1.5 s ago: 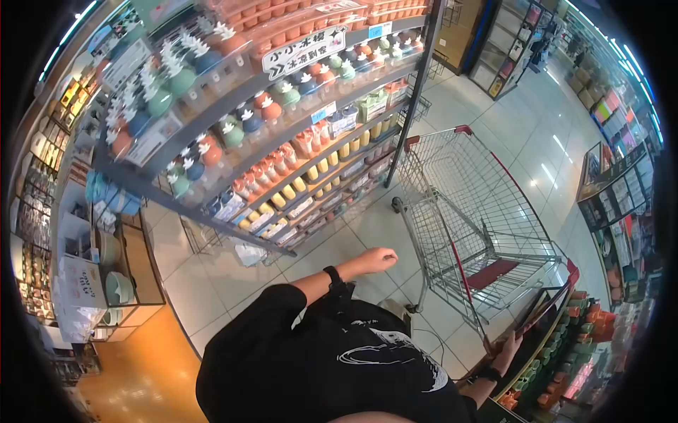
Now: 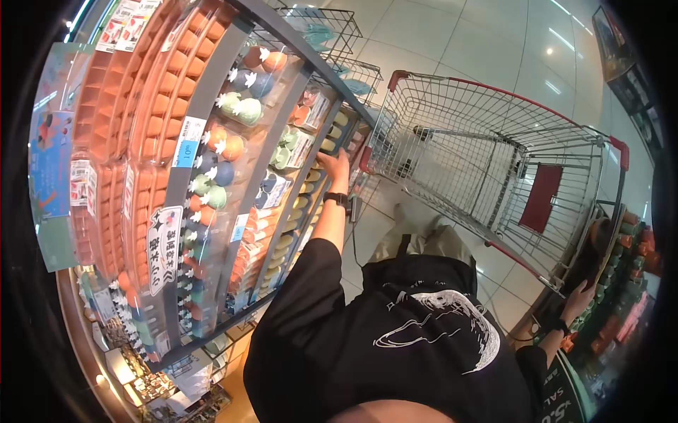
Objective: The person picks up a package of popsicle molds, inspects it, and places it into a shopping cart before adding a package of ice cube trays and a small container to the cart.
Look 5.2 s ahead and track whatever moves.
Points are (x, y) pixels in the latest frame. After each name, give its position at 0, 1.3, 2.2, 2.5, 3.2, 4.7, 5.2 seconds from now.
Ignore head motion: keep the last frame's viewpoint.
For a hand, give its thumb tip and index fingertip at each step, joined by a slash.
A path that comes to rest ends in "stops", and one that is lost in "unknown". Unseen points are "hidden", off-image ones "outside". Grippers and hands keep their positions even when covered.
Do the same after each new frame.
yellow banana popsicle mold pack: (341, 129) (342, 124) (339, 137) (336, 150) (353, 175) (387, 174) (385, 174)
left hand: (343, 147)/(315, 148) (337, 129)/(333, 134) (342, 144)/(319, 146) (346, 162)/(318, 159) (362, 191)/(339, 168) (391, 184)/(383, 164) (390, 185)/(384, 166)
right hand: (586, 280)/(595, 281) (580, 285)/(591, 287) (547, 242)/(565, 223) (408, 176)/(404, 151) (370, 180)/(368, 153) (400, 174)/(399, 162) (400, 172)/(403, 163)

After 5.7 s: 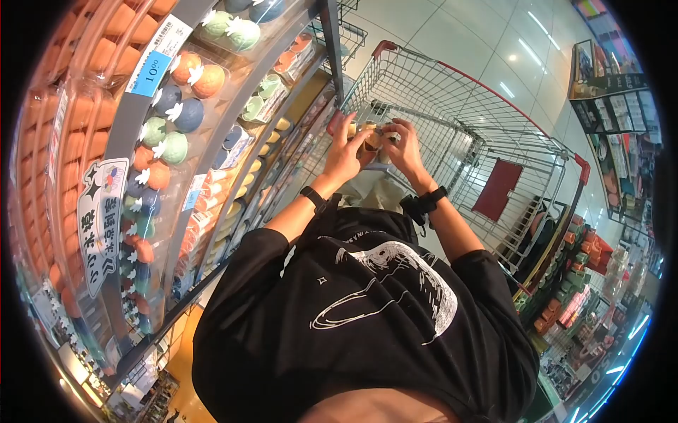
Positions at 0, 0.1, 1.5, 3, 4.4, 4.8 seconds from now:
left hand: (370, 154)/(372, 133) (371, 151)/(373, 130) (363, 155)/(371, 130) (357, 154)/(367, 133) (356, 157)/(362, 138) (356, 160)/(361, 144)
right hand: (383, 140)/(386, 130) (380, 139)/(383, 128) (382, 147)/(377, 133) (377, 146)/(377, 138) (374, 147)/(369, 141) (374, 146)/(367, 140)

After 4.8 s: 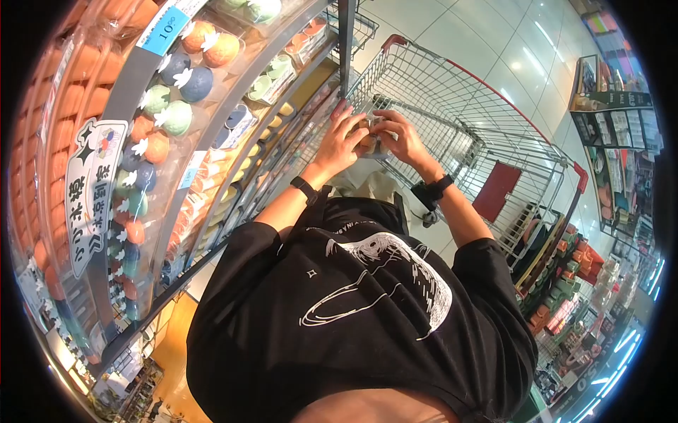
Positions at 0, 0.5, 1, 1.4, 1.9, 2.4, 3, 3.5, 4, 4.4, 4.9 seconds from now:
yellow banana popsicle mold pack: (367, 137) (370, 133) (378, 132) (393, 132) (394, 136) (397, 142) (394, 145) (389, 142) (389, 134) (393, 138) (404, 147)
left hand: (361, 149)/(367, 133) (370, 144)/(373, 114) (381, 136)/(363, 94) (395, 134)/(377, 80) (400, 136)/(374, 83) (402, 141)/(376, 90) (398, 139)/(377, 94) (395, 127)/(377, 89) (384, 125)/(370, 83) (390, 129)/(371, 89) (398, 131)/(386, 92)
right hand: (381, 136)/(375, 129) (388, 131)/(386, 125) (406, 119)/(401, 111) (426, 115)/(422, 104) (429, 114)/(426, 115) (431, 123)/(424, 114) (420, 129)/(415, 112) (400, 195)/(412, 110) (402, 178)/(392, 107) (401, 184)/(408, 106) (456, 142)/(436, 104)

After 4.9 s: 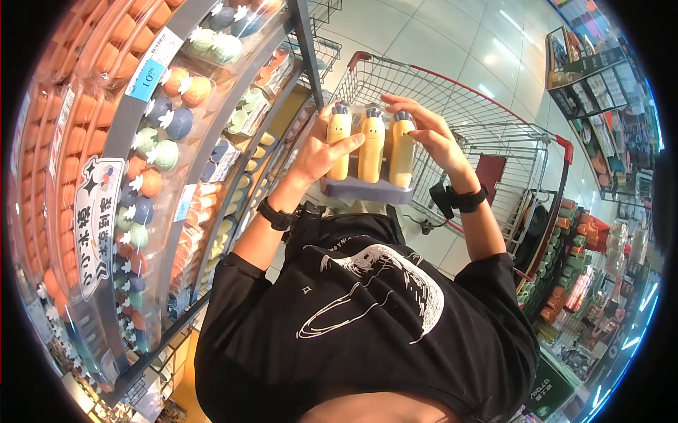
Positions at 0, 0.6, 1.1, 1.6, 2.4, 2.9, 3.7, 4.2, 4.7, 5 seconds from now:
yellow banana popsicle mold pack: (370, 152) (365, 170) (364, 174) (361, 161) (359, 151) (359, 155) (363, 170) (363, 146) (371, 157) (371, 153)
left hand: (361, 138)/(347, 106) (356, 149)/(350, 118) (351, 149)/(352, 130) (343, 136)/(346, 120) (335, 125)/(350, 125) (320, 125)/(340, 121) (324, 131)/(351, 132) (338, 143)/(353, 130) (339, 148)/(351, 136) (333, 136)/(351, 127)
right hand: (415, 136)/(391, 107) (414, 181)/(387, 131) (415, 183)/(392, 138) (405, 167)/(386, 113) (391, 212)/(385, 110) (389, 220)/(398, 109) (398, 232)/(402, 127) (385, 192)/(375, 133) (402, 131)/(418, 92) (403, 132)/(400, 105)

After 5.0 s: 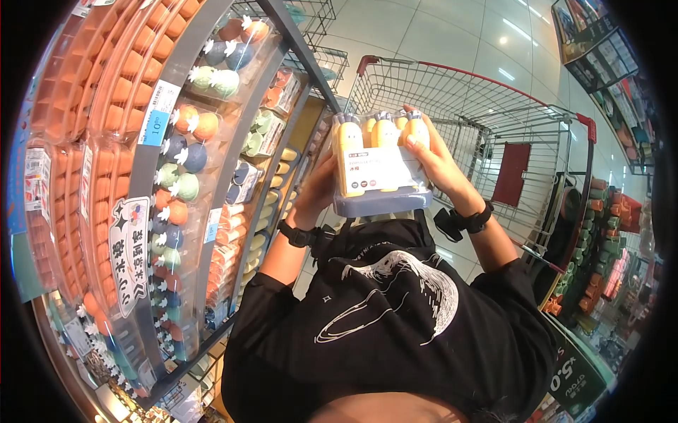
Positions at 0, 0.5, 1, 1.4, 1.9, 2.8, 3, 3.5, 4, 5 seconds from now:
yellow banana popsicle mold pack: (380, 163) (373, 160) (363, 124) (382, 122) (440, 109) (383, 101) stops
left hand: (339, 152)/(358, 139) (327, 155)/(358, 147) (370, 166)/(348, 132) (388, 171)/(385, 138) (453, 151)/(445, 118) (400, 167)/(393, 151) (389, 179)/(384, 163) (326, 192)/(313, 182) (309, 247)/(299, 237) (306, 221)/(302, 215)
right hand: (406, 139)/(404, 110) (398, 133)/(390, 123) (409, 116)/(370, 122) (432, 117)/(395, 119) (467, 88)/(456, 101) (390, 105)/(393, 90) (388, 113)/(388, 101) (392, 204)/(386, 191) (295, 173)/(290, 154) (281, 159)/(286, 152)

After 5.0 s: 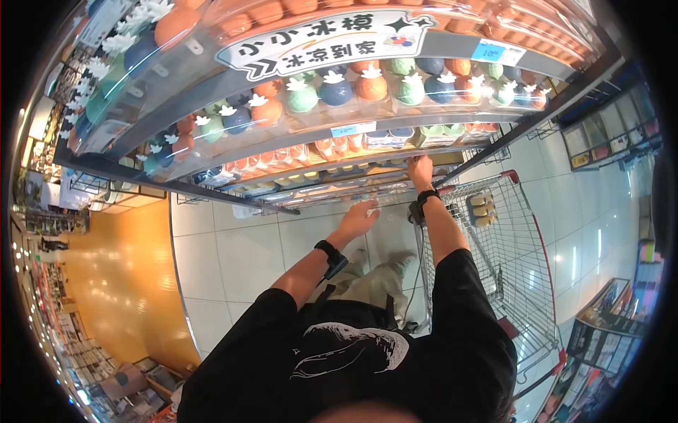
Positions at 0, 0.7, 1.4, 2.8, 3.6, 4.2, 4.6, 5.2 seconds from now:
yellow banana popsicle mold pack: (408, 164) (396, 192) (470, 257) (498, 245) (539, 238) (543, 249) (537, 250) (531, 256)
left hand: (379, 212)/(376, 204) (387, 212)/(367, 180) (453, 262)/(465, 234) (488, 248)/(499, 217) (521, 253)/(530, 218) (524, 269)/(538, 236) (516, 266)/(526, 229) (515, 269)/(524, 224)
right hand: (406, 155)/(411, 155) (418, 193)/(423, 193) (480, 276)/(503, 257) (505, 267)/(527, 241) (546, 269)/(564, 256) (545, 282)/(562, 277) (545, 282)/(566, 274) (540, 283)/(561, 269)

